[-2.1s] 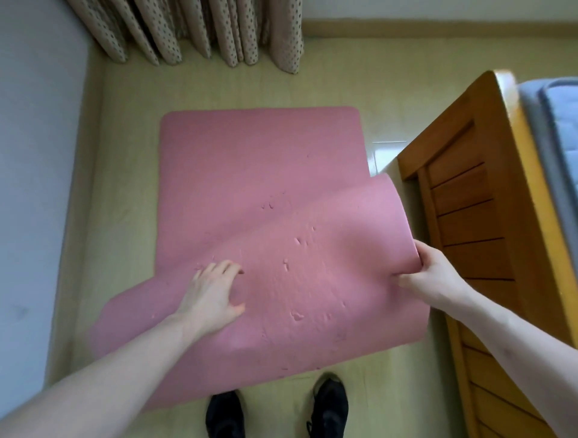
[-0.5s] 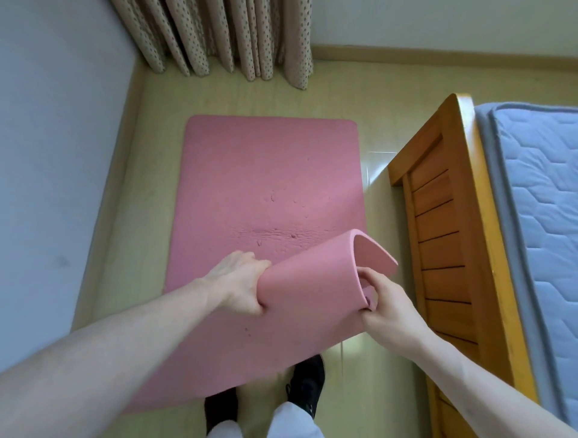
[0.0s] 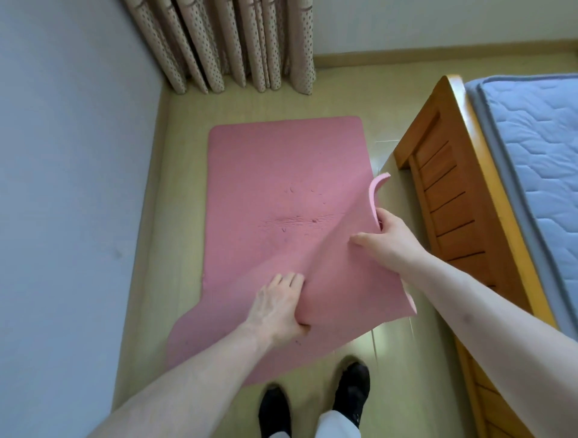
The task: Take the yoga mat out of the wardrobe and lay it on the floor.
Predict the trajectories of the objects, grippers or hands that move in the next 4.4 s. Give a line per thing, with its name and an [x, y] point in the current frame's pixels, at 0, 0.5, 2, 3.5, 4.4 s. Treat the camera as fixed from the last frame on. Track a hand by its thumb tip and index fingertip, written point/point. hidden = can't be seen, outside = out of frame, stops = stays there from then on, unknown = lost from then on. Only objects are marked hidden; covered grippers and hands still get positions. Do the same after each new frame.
pink yoga mat: [284, 244] [297, 273] [319, 402] outside outside
left hand: [308, 328]/[301, 290] [248, 363]/[242, 313] outside outside outside
right hand: [354, 237]/[354, 224] [385, 326]/[381, 329] outside outside outside

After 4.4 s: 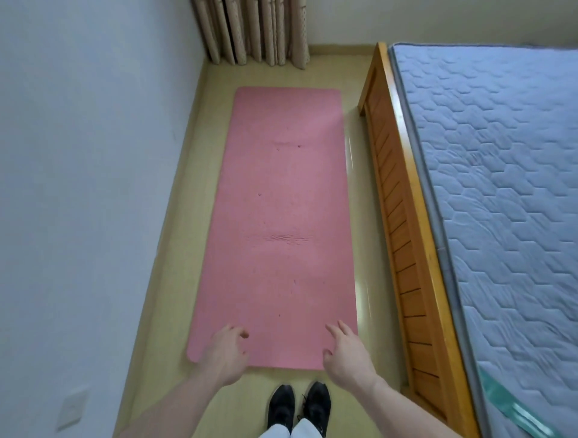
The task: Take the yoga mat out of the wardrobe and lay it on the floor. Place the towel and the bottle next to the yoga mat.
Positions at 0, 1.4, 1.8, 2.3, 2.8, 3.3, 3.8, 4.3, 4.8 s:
left hand: [247, 351]/[248, 334] outside unknown
right hand: [328, 351]/[328, 321] outside unknown

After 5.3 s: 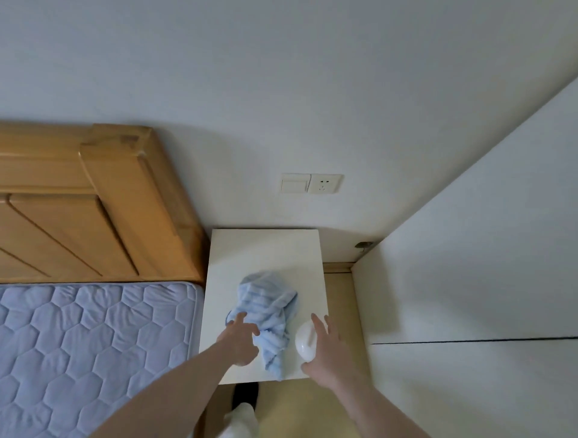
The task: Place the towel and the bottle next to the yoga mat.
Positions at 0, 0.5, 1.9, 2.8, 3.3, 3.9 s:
light blue striped towel: [266, 312] [263, 313] outside hidden hidden hidden
clear bottle with white lid: [307, 341] [307, 342] outside hidden hidden hidden
left hand: [254, 345]/[259, 328] [247, 336]/[250, 329] outside unknown
right hand: [304, 362]/[314, 310] [299, 354]/[309, 314] outside unknown

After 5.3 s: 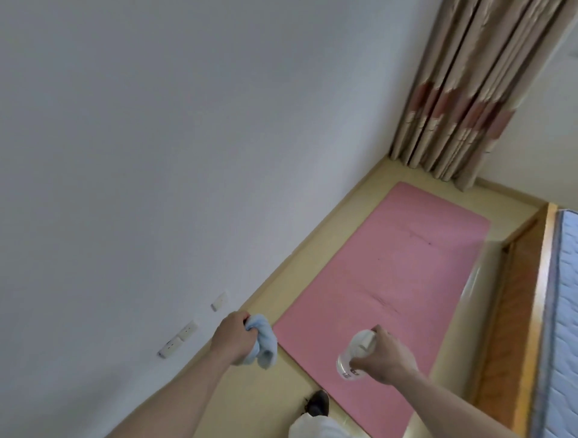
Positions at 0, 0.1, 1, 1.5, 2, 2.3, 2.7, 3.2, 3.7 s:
light blue striped towel: [260, 341] [266, 322] [299, 227] [316, 244] [327, 241] stops
clear bottle with white lid: [356, 355] [362, 337] [352, 229] [336, 236] [335, 260] [333, 256] [325, 253] [314, 252] [309, 258]
left hand: [249, 326]/[252, 330] [257, 305]/[259, 308] [299, 204]/[299, 205] [309, 225]/[309, 226] [327, 224]/[325, 224] [329, 223]/[328, 225] [313, 233]/[313, 234] [303, 237]/[306, 239] [305, 239]/[309, 241]
right hand: [350, 363]/[369, 334] [356, 345]/[374, 322] [345, 229]/[363, 229] [332, 236]/[344, 238] [330, 260]/[341, 262] [328, 256]/[339, 257] [321, 254]/[331, 254] [308, 255]/[318, 251] [304, 260]/[315, 254]

